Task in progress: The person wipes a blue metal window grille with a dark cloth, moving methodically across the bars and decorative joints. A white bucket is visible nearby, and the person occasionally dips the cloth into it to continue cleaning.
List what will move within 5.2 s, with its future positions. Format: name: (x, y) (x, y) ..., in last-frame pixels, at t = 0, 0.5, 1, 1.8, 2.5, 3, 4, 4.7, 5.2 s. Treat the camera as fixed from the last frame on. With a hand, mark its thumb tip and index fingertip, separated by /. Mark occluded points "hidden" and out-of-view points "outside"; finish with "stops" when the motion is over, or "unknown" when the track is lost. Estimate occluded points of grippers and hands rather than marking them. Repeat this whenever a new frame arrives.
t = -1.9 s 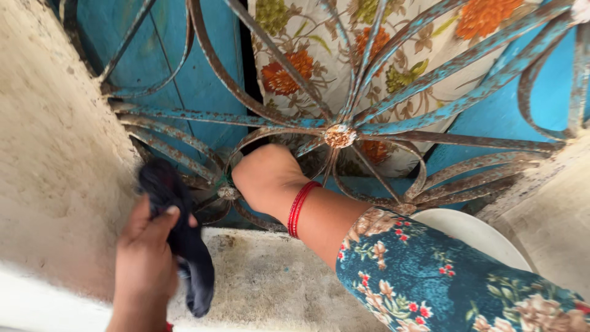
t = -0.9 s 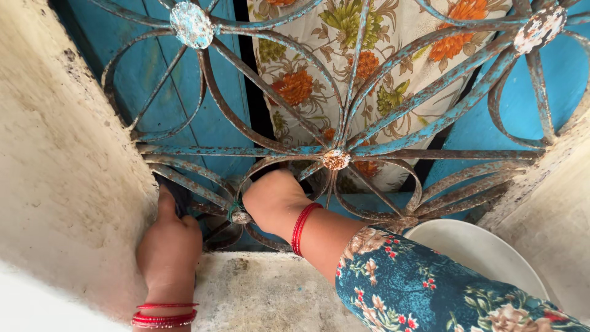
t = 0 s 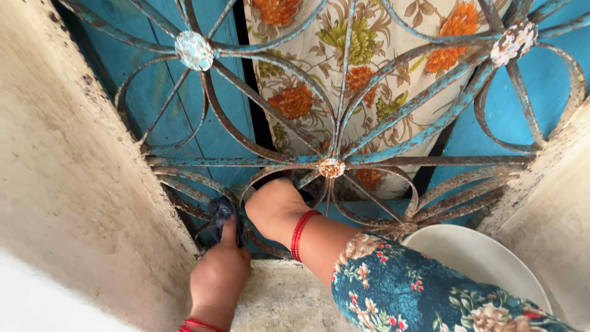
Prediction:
dark navy cloth: (222, 216) (176, 194) (182, 190) (232, 217) (227, 264) (213, 227) (239, 262) (216, 229) (243, 244)
left hand: (239, 252)/(229, 217) (203, 218)/(186, 189) (188, 209)/(176, 180) (242, 250)/(227, 223) (201, 237)/(204, 224) (196, 193)/(204, 196) (225, 236)/(216, 212) (202, 209)/(200, 200) (233, 232)/(226, 212)
right hand: (269, 211)/(269, 209) (268, 211)/(269, 210) (269, 211)/(269, 208) (275, 213)/(276, 212) (281, 212)/(281, 210) (280, 211)/(281, 208) (282, 215)/(282, 212) (273, 211)/(277, 212) (272, 210)/(272, 209)

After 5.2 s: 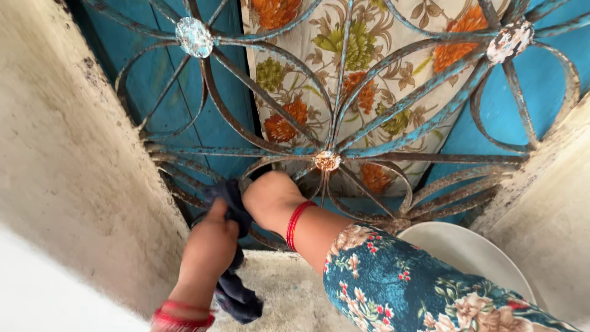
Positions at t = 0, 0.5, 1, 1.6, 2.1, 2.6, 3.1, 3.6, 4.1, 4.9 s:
dark navy cloth: (236, 235) (211, 215) (185, 207) (185, 199) (243, 216) (203, 209) (265, 200) (245, 205) (269, 172) (276, 207)
left hand: (227, 223)/(221, 204) (196, 172)/(202, 170) (178, 163)/(181, 166) (183, 168)/(189, 169) (239, 238)/(233, 212) (193, 184)/(188, 154) (234, 208)/(228, 199) (237, 179)/(210, 166) (269, 168)/(257, 161) (233, 184)/(244, 178)
right hand: (265, 204)/(266, 203) (273, 209)/(274, 208) (268, 212)/(276, 203) (273, 204)/(274, 205) (275, 215)/(277, 211) (232, 224)/(232, 211) (273, 184)/(271, 167) (308, 162)/(301, 144) (322, 161)/(308, 134) (319, 167)/(297, 131)

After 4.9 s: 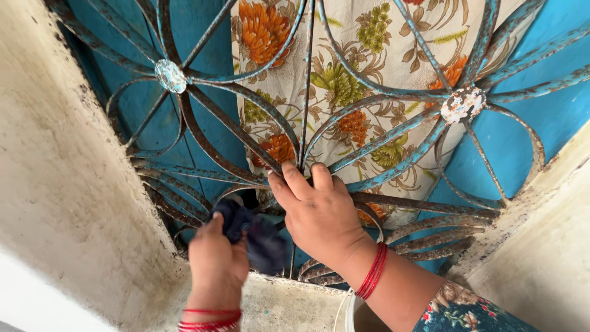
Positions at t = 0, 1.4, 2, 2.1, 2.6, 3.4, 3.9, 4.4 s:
dark navy cloth: (253, 234) (259, 216) (243, 224) (243, 229) (251, 216) (246, 239) (252, 221) (252, 243)
left hand: (212, 210)/(224, 204) (227, 195)/(225, 186) (209, 210)/(214, 203) (205, 219)/(209, 214) (254, 213)/(251, 202) (251, 252)/(243, 227) (247, 250)/(259, 221) (257, 276)/(256, 249)
right hand: (291, 209)/(272, 175) (294, 201)/(268, 171) (296, 200)/(272, 172) (297, 200)/(272, 172) (296, 198)/(272, 170) (293, 198)/(269, 170) (293, 199)/(270, 172) (293, 244)/(275, 229)

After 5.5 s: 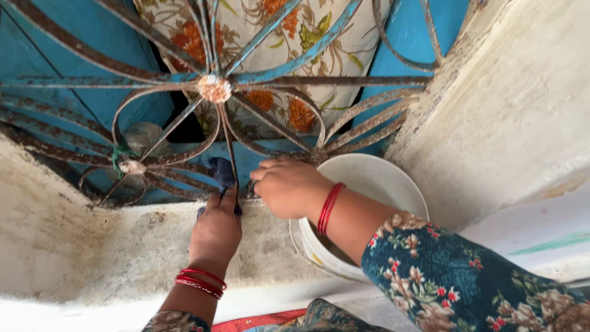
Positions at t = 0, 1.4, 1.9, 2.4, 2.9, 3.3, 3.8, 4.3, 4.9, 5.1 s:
dark navy cloth: (223, 177) (156, 171) (209, 190) (208, 183) (177, 175) (198, 188) (210, 187) (212, 190) (213, 187) (207, 188)
left hand: (233, 217)/(231, 191) (160, 185)/(147, 166) (208, 198)/(209, 186) (210, 201)/(212, 183) (169, 183)/(172, 170) (184, 200)/(188, 185) (212, 203)/(211, 183) (211, 204)/(212, 186) (209, 201)/(211, 184) (194, 203)/(201, 181)
right hand: (275, 198)/(271, 197) (228, 189)/(206, 179) (239, 191)/(229, 189) (243, 196)/(238, 196) (245, 198)/(239, 200) (245, 198)/(239, 195) (242, 192)/(239, 190) (244, 193)/(237, 186) (245, 193)/(239, 187) (248, 195)/(242, 190)

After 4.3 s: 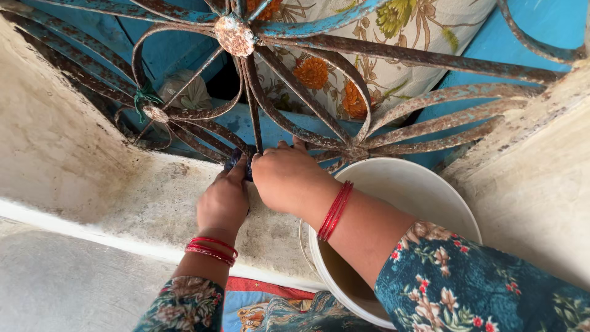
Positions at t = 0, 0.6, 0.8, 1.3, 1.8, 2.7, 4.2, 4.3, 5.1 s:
dark navy cloth: (241, 164) (242, 160) (236, 160) (241, 164) (224, 169) (232, 185) (216, 156) (218, 159) (237, 182)
left hand: (236, 179)/(242, 159) (234, 175)/(241, 157) (219, 173)/(232, 151) (241, 176)/(244, 153) (205, 161)/(212, 157) (228, 167)/(223, 165) (195, 128)/(203, 125) (204, 134)/(207, 132) (239, 167)/(242, 163)

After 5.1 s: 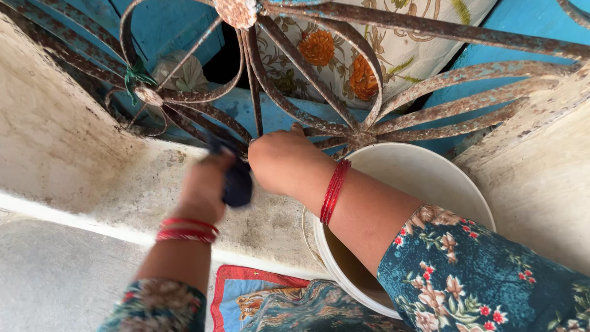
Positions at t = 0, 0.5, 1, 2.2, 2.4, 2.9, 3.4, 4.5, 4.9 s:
dark navy cloth: (234, 175) (190, 139) (232, 175) (176, 129) (199, 142) (227, 158) (199, 145) (217, 163) (227, 192)
left hand: (236, 160)/(240, 156) (170, 117)/(178, 116) (228, 155)/(229, 154) (177, 141)/(178, 125) (191, 150)/(187, 128) (212, 159)/(211, 142) (188, 153)/(188, 135) (206, 157)/(201, 171) (223, 174)/(229, 162)
right hand: (276, 169)/(271, 170) (276, 165)/(265, 164) (278, 168)/(267, 161) (278, 166)/(256, 151) (276, 166)/(258, 153) (272, 164)/(261, 157) (275, 166)/(261, 157) (273, 171)/(265, 163) (272, 172)/(261, 160)

